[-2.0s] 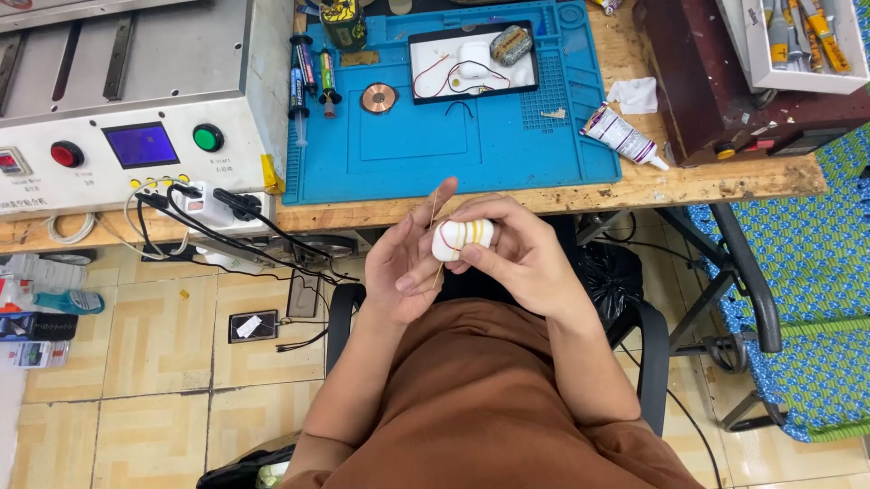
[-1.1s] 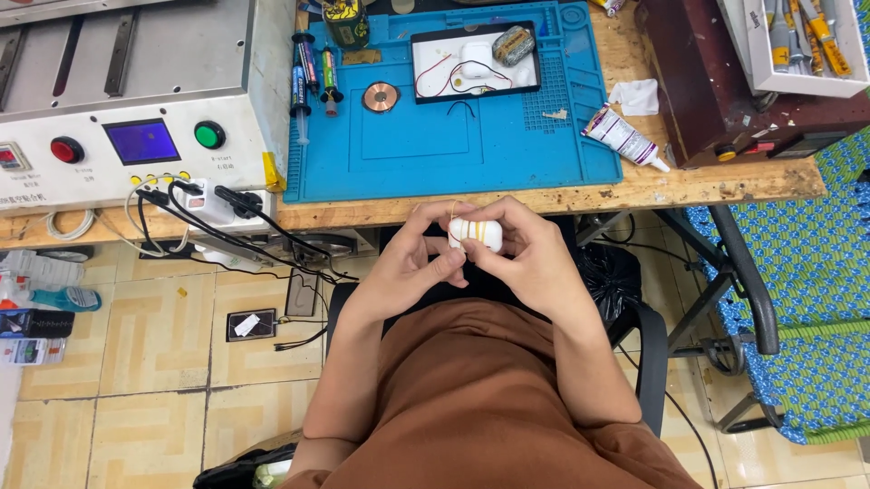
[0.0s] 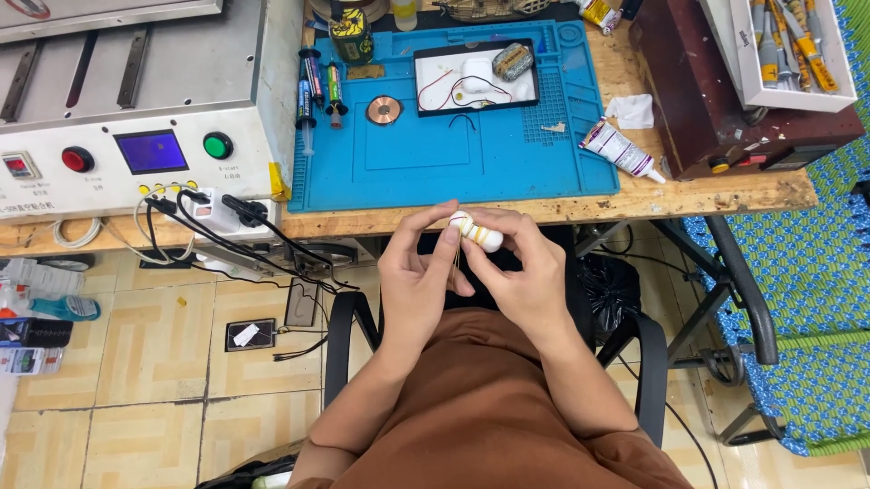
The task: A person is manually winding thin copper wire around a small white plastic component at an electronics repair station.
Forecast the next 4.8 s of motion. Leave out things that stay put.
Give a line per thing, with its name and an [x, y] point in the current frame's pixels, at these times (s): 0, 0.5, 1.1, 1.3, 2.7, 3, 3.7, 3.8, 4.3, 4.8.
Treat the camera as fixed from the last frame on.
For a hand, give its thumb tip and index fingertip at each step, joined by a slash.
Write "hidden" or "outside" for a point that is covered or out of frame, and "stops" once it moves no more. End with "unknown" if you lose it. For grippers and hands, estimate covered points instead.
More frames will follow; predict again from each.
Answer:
white earbud case wrapped with bands: [476, 232] [468, 235] [490, 226] [480, 225] [485, 228] [489, 225] [515, 217] [513, 220] [509, 259] [486, 254]
thin yellow rubber band: [457, 253] [456, 251] [475, 243] [463, 236] [471, 249] [474, 248] [467, 259] [471, 263] [465, 278] [463, 246]
left hand: [450, 229]/[452, 212] [427, 225]/[440, 223] [468, 244]/[460, 217] [461, 239]/[452, 214] [463, 243]/[460, 241] [464, 237]/[463, 237] [455, 278]/[444, 296] [462, 293]/[444, 317] [448, 236]/[439, 262] [452, 242]/[477, 226]
right hand: [463, 239]/[479, 218] [455, 240]/[457, 214] [486, 234]/[490, 201] [476, 236]/[482, 205] [483, 224]/[487, 203] [488, 218]/[490, 202] [517, 212]/[516, 197] [516, 215]/[511, 200] [507, 261]/[504, 238] [478, 258]/[472, 233]

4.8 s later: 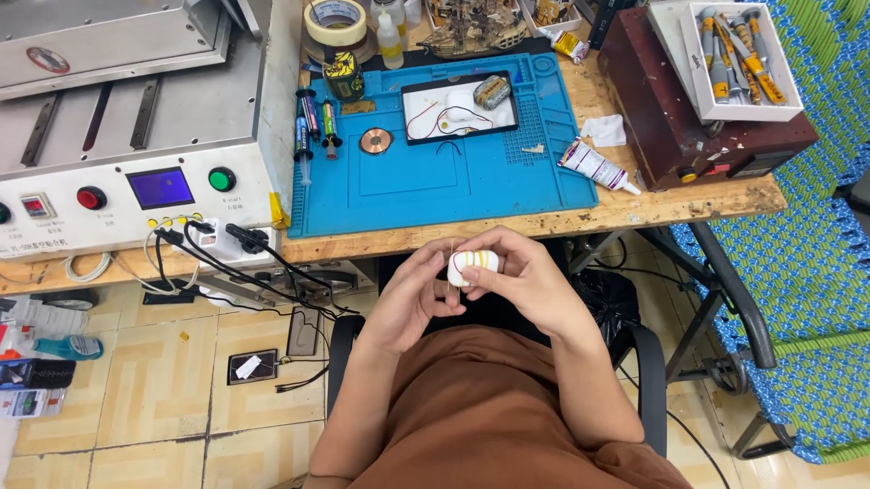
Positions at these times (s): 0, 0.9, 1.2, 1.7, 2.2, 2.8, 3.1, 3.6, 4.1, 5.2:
white earbud case wrapped with bands: [472, 266] [490, 251] [495, 244] [486, 239] [476, 239] [481, 235] [484, 235] [486, 237] [491, 236] [461, 269]
thin yellow rubber band: [451, 261] [469, 268] [472, 262] [465, 263] [461, 265] [464, 262] [463, 261] [455, 261] [460, 271] [439, 269]
left hand: [440, 257]/[464, 242] [463, 274]/[473, 282] [459, 270]/[468, 281] [459, 269]/[462, 281] [464, 274]/[464, 277] [467, 269]/[465, 273] [469, 271]/[466, 273] [453, 267]/[449, 277] [455, 295]/[454, 306] [429, 261]/[449, 250]
right hand: [464, 270]/[458, 247] [477, 256]/[489, 231] [485, 248]/[497, 224] [477, 242]/[485, 220] [481, 235]/[476, 223] [484, 231]/[480, 219] [483, 232]/[482, 219] [485, 234]/[484, 221] [495, 233]/[489, 220] [450, 278]/[446, 255]

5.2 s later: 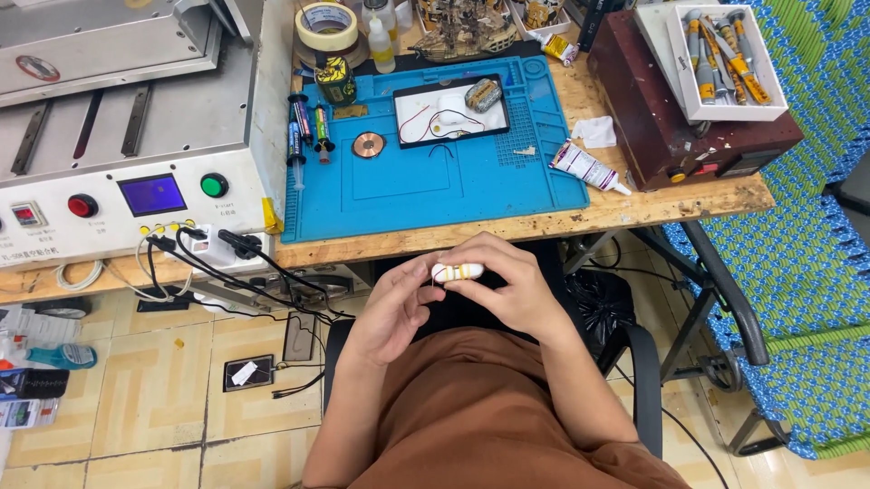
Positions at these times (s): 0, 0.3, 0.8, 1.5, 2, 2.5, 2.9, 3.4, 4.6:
left hand: [425, 265]/[445, 254] [433, 269]/[441, 256] [427, 266]/[442, 259] [434, 263]/[443, 253] [440, 263]/[440, 249] [438, 264]/[434, 265] [425, 261]/[429, 266] [436, 263]/[433, 265] [435, 262]/[431, 251]
right hand: [446, 281]/[441, 259] [447, 285]/[440, 272] [450, 277]/[444, 269] [448, 275]/[441, 257] [454, 264]/[452, 248] [449, 268]/[448, 250] [444, 267]/[446, 247] [449, 264]/[451, 245] [440, 276]/[446, 251]

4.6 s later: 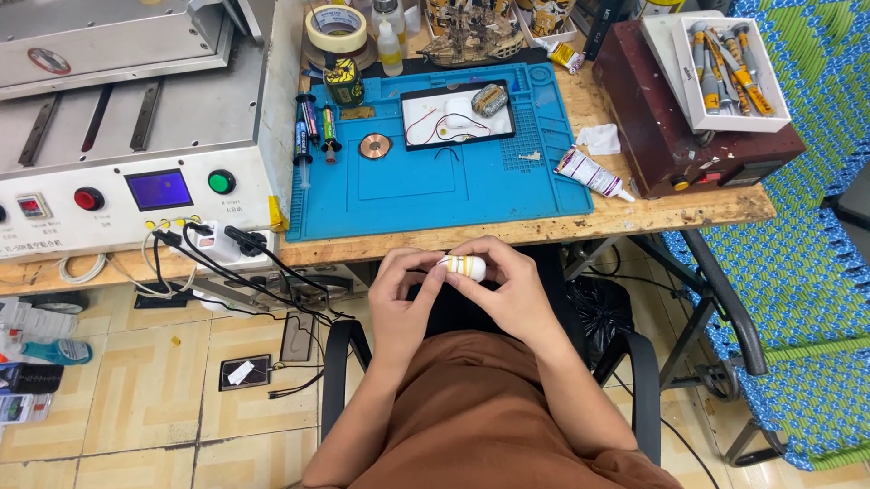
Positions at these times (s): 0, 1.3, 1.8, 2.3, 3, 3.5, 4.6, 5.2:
white earbud case wrapped with bands: [462, 268] [458, 255] [456, 254] [454, 256] [456, 255] [463, 200] [463, 193] [465, 190]
left hand: [443, 265]/[439, 254] [443, 267]/[434, 266] [433, 266]/[433, 265] [430, 268]/[430, 268] [431, 265]/[427, 264] [413, 305]/[413, 309] [344, 323]/[338, 316] [343, 325]/[333, 316]
right hand: [447, 278]/[454, 253] [460, 262]/[459, 234] [455, 264]/[458, 235] [453, 268]/[456, 238] [454, 262]/[456, 235] [451, 197]/[456, 177] [455, 182]/[454, 157] [455, 183]/[451, 159]

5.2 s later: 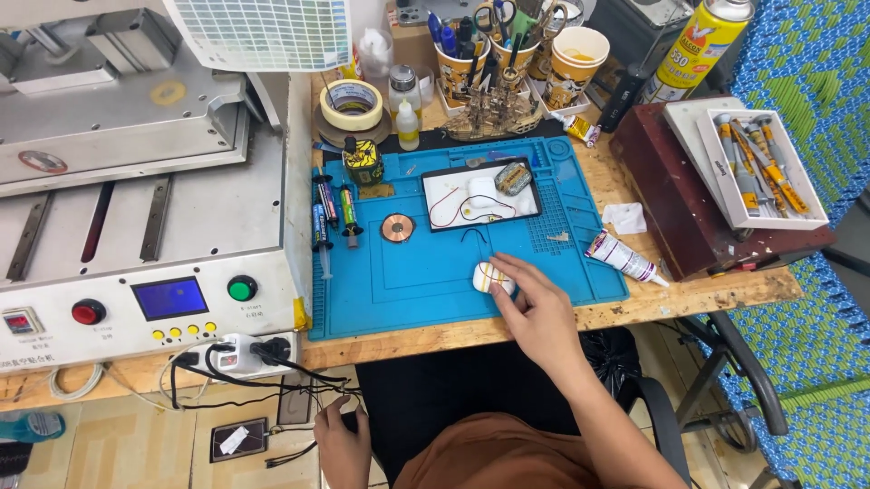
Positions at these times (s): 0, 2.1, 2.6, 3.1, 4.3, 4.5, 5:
left hand: [359, 410]/[347, 398] [349, 442]/[333, 464] [350, 449]/[333, 462] [356, 452]/[342, 460] [496, 267]/[478, 251] [507, 270]/[483, 264] [497, 282]/[490, 289]

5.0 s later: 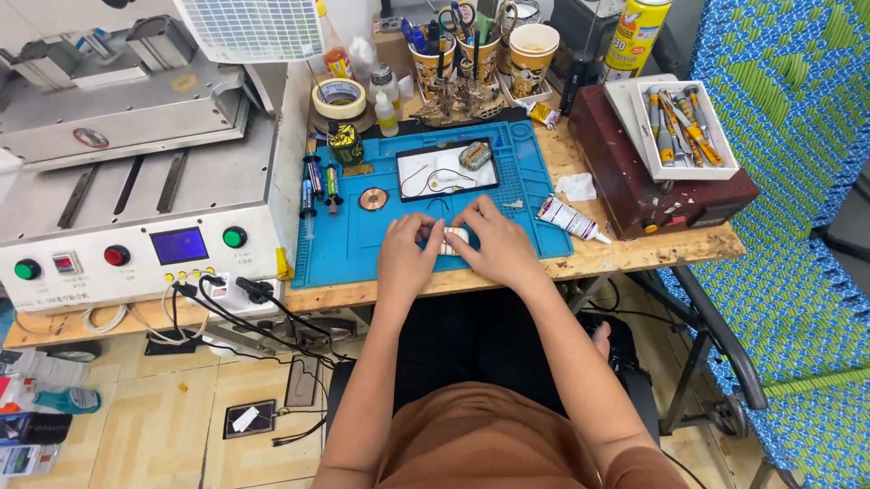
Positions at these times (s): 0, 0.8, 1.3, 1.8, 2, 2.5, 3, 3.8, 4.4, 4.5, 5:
right hand: [447, 237]/[453, 229] [453, 234]/[454, 218] [454, 235]/[453, 219] [459, 231]/[458, 215] [460, 229]/[459, 214] [450, 243]/[451, 218] stops

